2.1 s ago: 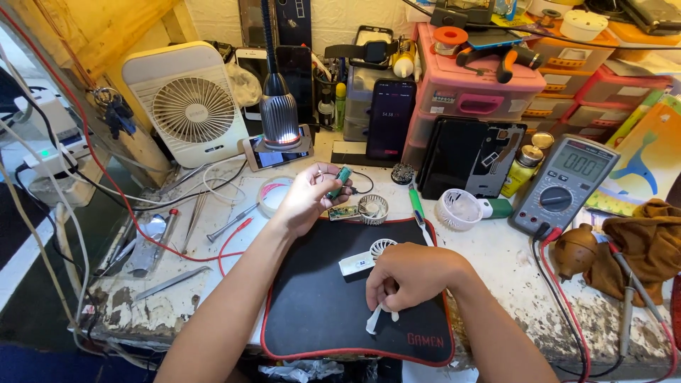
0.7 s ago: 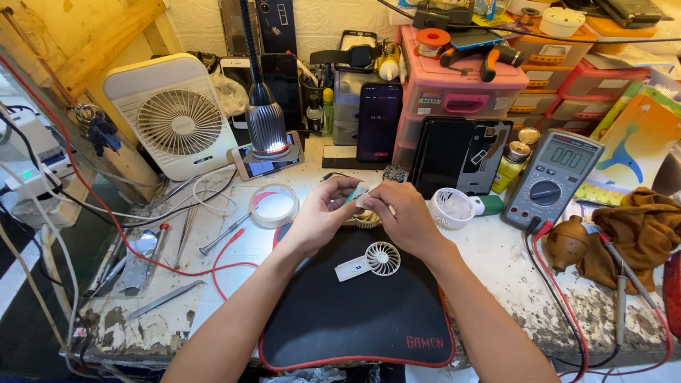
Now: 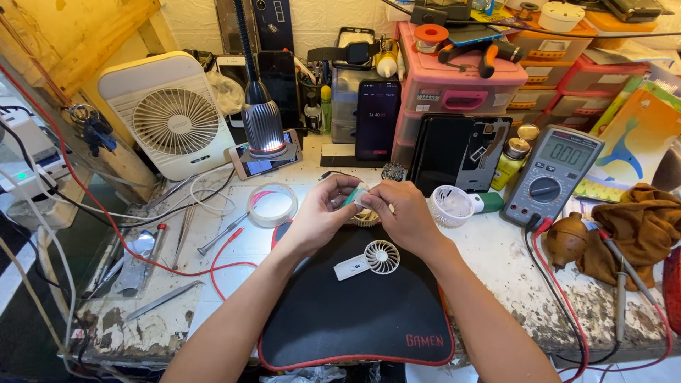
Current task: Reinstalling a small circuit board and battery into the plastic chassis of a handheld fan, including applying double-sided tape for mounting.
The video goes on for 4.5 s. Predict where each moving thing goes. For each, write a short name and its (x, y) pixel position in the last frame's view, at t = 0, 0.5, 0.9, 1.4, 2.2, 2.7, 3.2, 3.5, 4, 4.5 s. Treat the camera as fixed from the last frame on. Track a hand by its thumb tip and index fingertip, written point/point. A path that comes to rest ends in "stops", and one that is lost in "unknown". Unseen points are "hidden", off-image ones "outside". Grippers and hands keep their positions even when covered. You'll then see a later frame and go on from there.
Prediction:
green cylindrical battery: (352, 197) (352, 197) (351, 201) (351, 203) (348, 196) (346, 196) (344, 195) (339, 192) (336, 189) (330, 194)
left hand: (361, 205)/(358, 181) (362, 207)/(358, 180) (362, 209)/(360, 182) (361, 212)/(365, 185) (358, 204)/(362, 181) (353, 202)/(357, 179) (352, 200)/(356, 179) (348, 194)/(351, 177) (344, 190)/(350, 171) (344, 184)/(351, 176)
right hand: (363, 194)/(371, 211) (363, 194)/(369, 210) (364, 194)/(369, 210) (367, 198)/(368, 209) (372, 203)/(362, 203) (382, 188)/(372, 175) (366, 219)/(364, 173) (362, 207)/(362, 195) (367, 202)/(366, 196) (364, 208)/(363, 190)

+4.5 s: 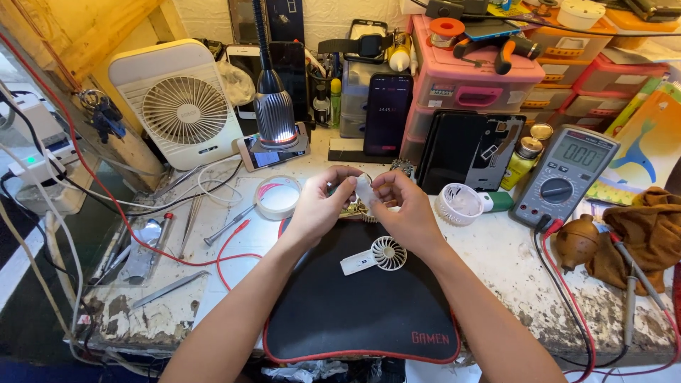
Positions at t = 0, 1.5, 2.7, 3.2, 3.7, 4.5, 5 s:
left hand: (353, 179)/(360, 171) (361, 176)/(362, 177) (363, 182)/(363, 179) (351, 171)/(357, 176) (344, 168)/(349, 187) (353, 171)/(353, 188) (350, 169)/(349, 185)
right hand: (372, 204)/(372, 186) (357, 198)/(358, 204) (362, 198)/(361, 198) stops

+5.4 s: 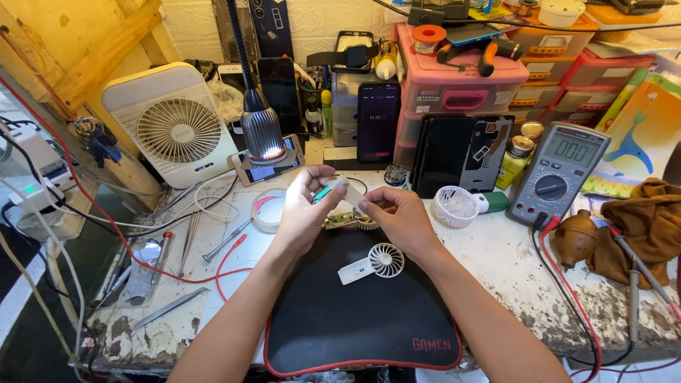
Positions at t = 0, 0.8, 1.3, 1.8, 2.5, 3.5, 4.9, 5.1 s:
green cylindrical battery: (325, 193) (326, 194) (331, 193) (335, 190) (337, 189) (340, 186) (352, 194) (351, 193)
strip of white tape: (352, 195) (344, 202) (350, 196) (353, 190) (351, 187) (359, 185) (368, 191) (364, 191)
left hand: (345, 186)/(332, 171) (328, 180)/(317, 162) (343, 194)/(334, 180) (338, 184)/(337, 173) (335, 180)/(338, 177) (347, 190)/(347, 174) (355, 201)/(357, 186) (352, 199)/(354, 185)
right hand: (359, 205)/(357, 202) (354, 209)/(351, 205) (356, 204)/(354, 202) (359, 197)/(361, 204) (354, 194)/(360, 207) (365, 191)/(369, 200) (370, 187)/(370, 184) (368, 193)/(372, 169)

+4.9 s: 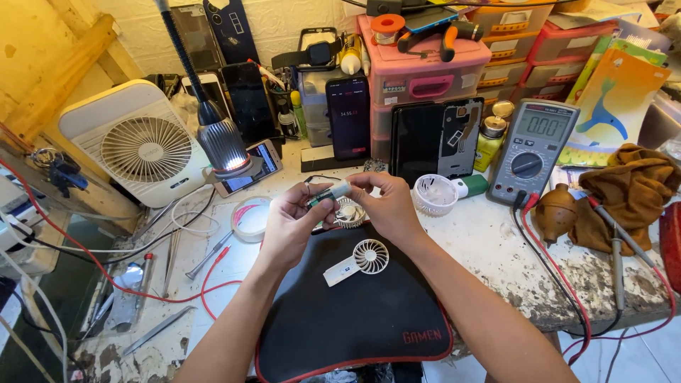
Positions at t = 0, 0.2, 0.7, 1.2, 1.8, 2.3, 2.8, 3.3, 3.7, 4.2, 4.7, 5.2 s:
green cylindrical battery: (326, 195) (324, 194) (330, 195) (320, 198) (323, 196) (327, 202) (328, 209) (331, 198) (329, 196) (331, 204) (334, 208) (318, 193)
strip of white tape: (340, 189) (338, 190) (340, 190) (331, 190) (332, 188) (337, 193) (338, 197) (335, 192) (332, 190) (334, 191) (335, 195) (321, 185)
left hand: (329, 201)/(330, 186) (325, 199)/(327, 185) (328, 199)/(316, 169) (327, 200)/(319, 188) (327, 200)/(321, 186) (332, 205)/(331, 191) (336, 208)/(340, 197) (338, 207)/(344, 193) (333, 201)/(342, 191) (336, 202)/(350, 191) (338, 206)/(354, 197) (327, 198)/(316, 185)
right hand: (342, 185)/(343, 183) (341, 192)/(343, 167) (339, 198)/(341, 181) (337, 196)/(339, 196) (334, 192)/(338, 197) (340, 194)/(342, 198) (343, 194)/(346, 184) (336, 193)/(341, 200) (344, 186)/(345, 192) (344, 187)/(343, 194) (343, 190)/(343, 196) (346, 186)/(346, 183)

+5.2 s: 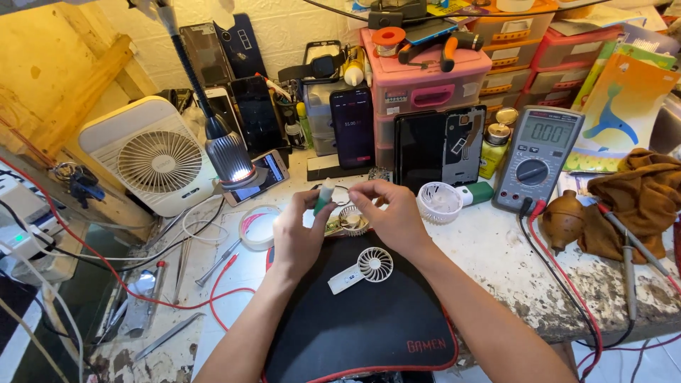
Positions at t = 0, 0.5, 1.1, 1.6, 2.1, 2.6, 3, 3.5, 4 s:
green cylindrical battery: (322, 200) (336, 208) (335, 208) (336, 211) (338, 210) (339, 214) (337, 212) (342, 211) (342, 184)
strip of white tape: (326, 193) (344, 206) (348, 208) (348, 210) (349, 208) (351, 212) (346, 212) (351, 209) (353, 193)
left hand: (332, 205)/(321, 193) (337, 209)/(334, 201) (332, 211)/(332, 203) (334, 214)/(335, 205) (331, 215)/(333, 203) (336, 217)/(336, 207) (335, 216)/(340, 202) (328, 208)/(344, 194) (341, 211)/(342, 193)
right hand: (350, 194)/(349, 190) (339, 214)/(342, 202) (339, 215)/(341, 203) (342, 215)/(341, 204) (340, 218)/(341, 194) (345, 217)/(343, 203) (343, 221)/(337, 201) (347, 211)/(342, 200) (357, 192)/(355, 191)

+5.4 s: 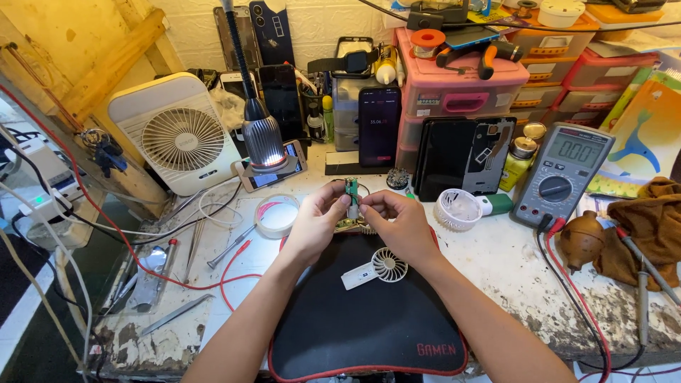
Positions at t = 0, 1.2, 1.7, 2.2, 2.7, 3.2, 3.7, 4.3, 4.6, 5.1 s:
green cylindrical battery: (352, 198) (324, 189) (325, 191) (323, 218) (326, 257) (326, 257) (326, 257) hidden hidden hidden
strip of white tape: (352, 211) hidden hidden hidden (316, 260) (316, 260) hidden hidden hidden hidden
roll of white tape: (278, 215) (278, 215) (278, 215) (275, 213) (273, 211) (289, 185) (374, 204) (375, 211) (379, 205) (372, 210)
left hand: (349, 197)/(356, 185) (331, 190)/(334, 187) (332, 196)/(335, 193) (326, 226)/(332, 223) (316, 229)/(316, 231) (304, 209)/(302, 205) (365, 219)/(375, 221) (372, 225)/(378, 222) (373, 225)/(382, 219) (371, 226)/(377, 225)
right hand: (364, 208)/(359, 203) (457, 161)/(441, 166) (475, 153)/(453, 174) (404, 189)/(403, 201) (370, 203)/(370, 210) (368, 203)/(364, 192) (392, 191)/(385, 172) (387, 192)/(375, 178) (390, 194)/(382, 171) (382, 194)/(380, 175)

